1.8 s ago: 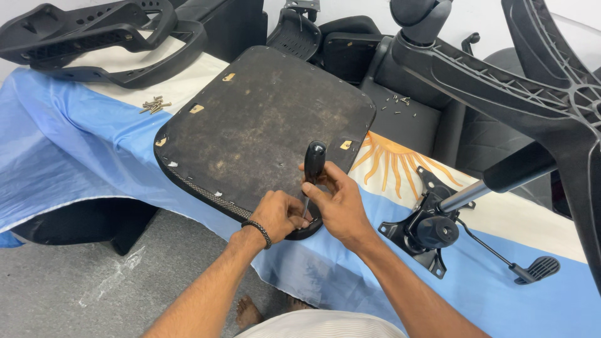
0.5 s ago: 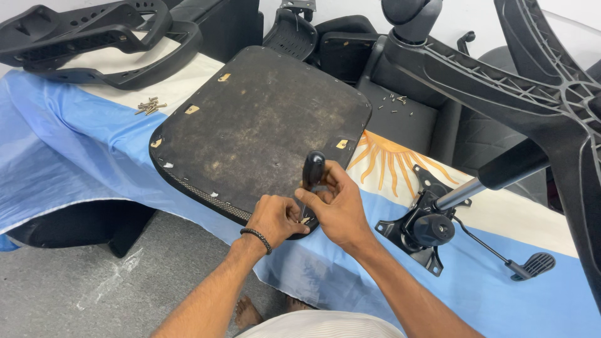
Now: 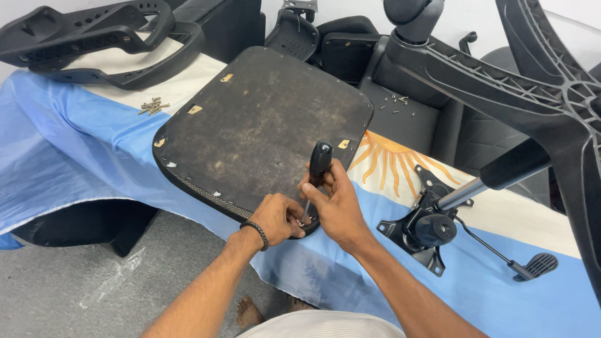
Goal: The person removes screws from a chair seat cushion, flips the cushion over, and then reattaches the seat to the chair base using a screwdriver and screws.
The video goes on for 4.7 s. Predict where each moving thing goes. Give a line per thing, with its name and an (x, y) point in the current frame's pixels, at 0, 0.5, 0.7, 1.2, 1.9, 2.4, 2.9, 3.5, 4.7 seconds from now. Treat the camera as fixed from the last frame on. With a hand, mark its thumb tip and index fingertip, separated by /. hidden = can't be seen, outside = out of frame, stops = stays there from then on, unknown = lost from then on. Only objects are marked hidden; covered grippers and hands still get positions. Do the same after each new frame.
black-handled screwdriver: (316, 176) (315, 173) (328, 170) (317, 206) (252, 210) (188, 181) (165, 115) (172, 108) (162, 100)
metal screw: (304, 222) (307, 220) (305, 218) (274, 225) (207, 204) (153, 168) (140, 120) (143, 113) (135, 113)
left hand: (301, 234)/(302, 224) (307, 224)/(302, 217) (308, 220)/(303, 211) (276, 216)/(284, 207) (214, 207)/(217, 203) (161, 172)/(166, 168) (145, 129)/(148, 124) (151, 123)/(152, 115) (219, 130)/(212, 130)
right hand: (302, 187)/(306, 167) (310, 182)/(306, 161) (320, 173)/(323, 153) (307, 199)/(307, 192) (238, 200)/(242, 206) (182, 175)/(197, 173) (161, 117)/(176, 115) (166, 128)/(173, 110) (294, 152)/(314, 140)

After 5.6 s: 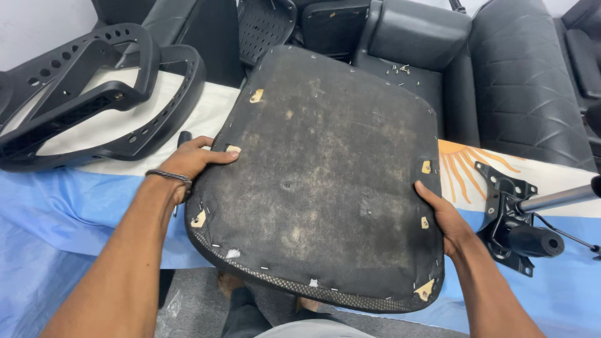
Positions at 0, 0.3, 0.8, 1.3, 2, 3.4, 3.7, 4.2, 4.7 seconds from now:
black seat cushion: (324, 178) (313, 184) (310, 204) (273, 182) (301, 66) (313, 169) (313, 176) (312, 184) (315, 184)
left hand: (234, 155)/(226, 152) (221, 173)/(227, 169) (224, 257)/(220, 228) (225, 198)/(210, 176) (257, 130)/(281, 123) (221, 199)/(210, 205) (227, 197)/(211, 198) (233, 213)/(220, 209) (237, 221)/(226, 203)
right hand: (419, 186)/(405, 196) (417, 185)/(404, 197) (396, 190)/(418, 180) outside/(254, 194) (345, 189)/(394, 100) (422, 248)/(412, 238) (413, 261)/(403, 252) (413, 261)/(405, 259) (414, 221)/(417, 245)

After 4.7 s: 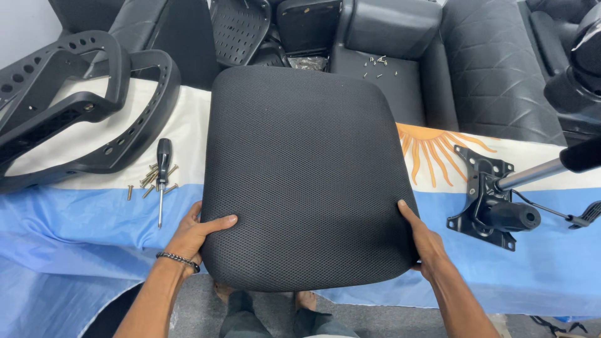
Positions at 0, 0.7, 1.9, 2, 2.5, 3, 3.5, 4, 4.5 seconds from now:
black seat cushion: (305, 178) (300, 161) (284, 31) (277, 25) (292, 134) (313, 183) (304, 188) (308, 178) (308, 181)
left hand: (232, 221)/(218, 205) (198, 213)/(195, 184) (159, 164)/(140, 119) (173, 160)/(153, 130) (136, 114)/(156, 114) (181, 126)/(209, 138) (219, 153)/(219, 145) (232, 156)/(223, 142) (235, 162)/(223, 146)
right hand: (402, 206)/(407, 229) (397, 215)/(390, 204) (383, 167)/(400, 127) (386, 158)/(402, 122) (407, 146)/(404, 149) (433, 195)/(422, 187) (422, 163)/(398, 171) (425, 157)/(393, 167) (398, 176)/(394, 171)

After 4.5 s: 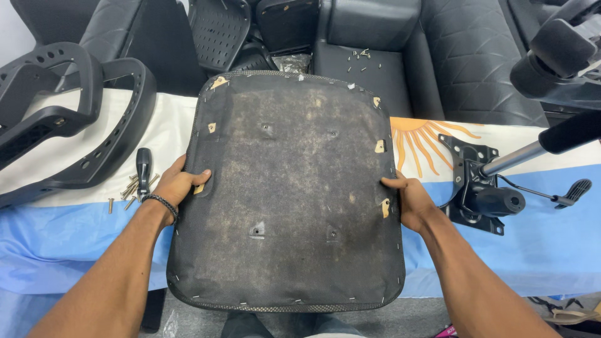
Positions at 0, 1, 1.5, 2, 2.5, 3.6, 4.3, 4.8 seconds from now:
black seat cushion: (289, 188) (296, 198) (286, 207) (295, 201) (299, 203) (297, 189) (290, 198) (295, 197)
left hand: (209, 174)/(197, 157) (212, 181)/(206, 185) (217, 174)/(186, 174) (245, 143)/(224, 106) (238, 143)/(229, 100) (174, 189)/(159, 186) (183, 223)/(159, 227) (196, 222)/(164, 232)
right hand: (383, 177)/(380, 171) (373, 172)/(386, 160) (392, 237)/(412, 248) (379, 270)/(366, 282) (366, 283)/(353, 299) (408, 177)/(412, 190) (380, 166)/(389, 175) (378, 164)/(401, 170)

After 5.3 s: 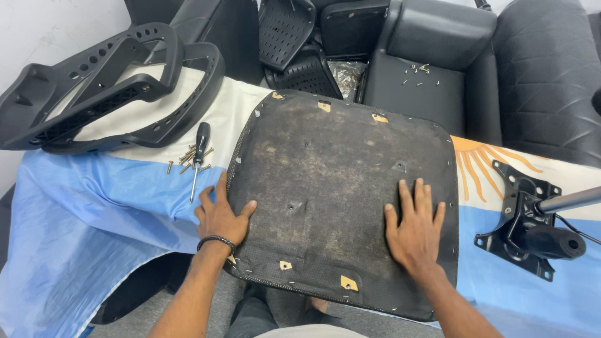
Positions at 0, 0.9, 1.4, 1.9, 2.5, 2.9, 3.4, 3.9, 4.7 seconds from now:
black seat cushion: (343, 197) (328, 202) (332, 195) (338, 201) (338, 197) (336, 194) (339, 196) (339, 198) (334, 193)
left hand: (255, 206)/(224, 174) (226, 209)/(216, 216) (233, 204)/(219, 204) (238, 210)/(223, 213) (276, 217)/(252, 163) (277, 220)/(281, 179) (282, 228)/(282, 179) (300, 233)/(299, 188) (190, 184)/(185, 179)
right hand: (391, 206)/(409, 180) (401, 211)/(456, 205) (411, 208)/(452, 188) (368, 213)/(395, 178) (316, 228)/(338, 183) (316, 219)/(339, 182) (322, 210)/(340, 181) (327, 221)/(339, 186) (325, 203)/(329, 192)

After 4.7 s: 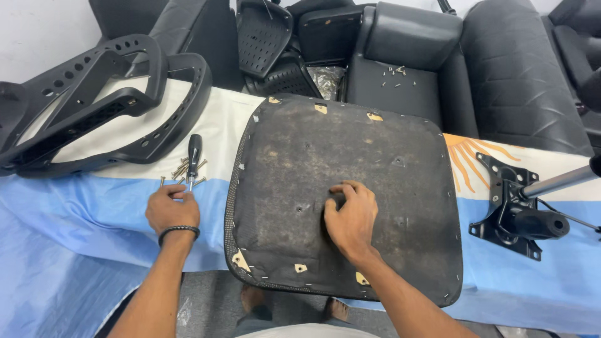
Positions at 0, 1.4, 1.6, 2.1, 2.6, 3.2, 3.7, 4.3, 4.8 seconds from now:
metal screw: (162, 181) (183, 180) hidden hidden hidden hidden hidden hidden hidden
wheeled chair base with gas lift and mounting plate: (587, 171) (587, 171) (587, 171) (587, 171) outside (586, 125) (599, 125) outside (598, 12)
left hand: (187, 193)/(182, 189) (192, 181)/(186, 177) (189, 182)/(184, 176) (214, 175)/(201, 166) (437, 206)/(429, 183) (532, 226)/(520, 181) (538, 205)/(509, 185) (571, 174)/(532, 156) (487, 191)/(445, 159)
right hand: (332, 203)/(335, 191) (261, 203)/(254, 189) (280, 203)/(275, 194) (400, 197)/(400, 188) (564, 141)/outside (564, 117)/(581, 118) (576, 118)/(600, 116) outside (544, 22)/(584, 18)

